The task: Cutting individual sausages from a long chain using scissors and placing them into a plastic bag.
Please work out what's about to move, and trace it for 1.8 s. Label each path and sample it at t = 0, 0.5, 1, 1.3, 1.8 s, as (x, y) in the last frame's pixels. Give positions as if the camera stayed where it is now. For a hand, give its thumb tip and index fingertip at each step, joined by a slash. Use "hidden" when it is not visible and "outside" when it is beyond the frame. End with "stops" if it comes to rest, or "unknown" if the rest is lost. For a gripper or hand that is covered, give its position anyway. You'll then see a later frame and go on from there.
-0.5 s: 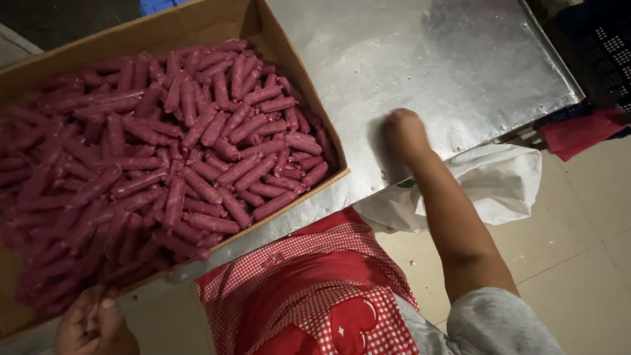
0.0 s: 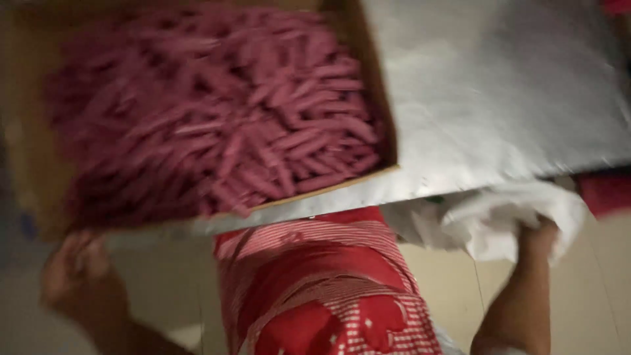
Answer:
left hand: (93, 248)/(83, 238) (77, 278)/(71, 269) (166, 270)/(150, 266) (238, 261)/(210, 254) (229, 262)/(231, 262)
right hand: (518, 214)/(530, 205) (478, 147)/(478, 148) (421, 147)/(431, 140) (423, 144)/(429, 143) (435, 123)/(446, 115)

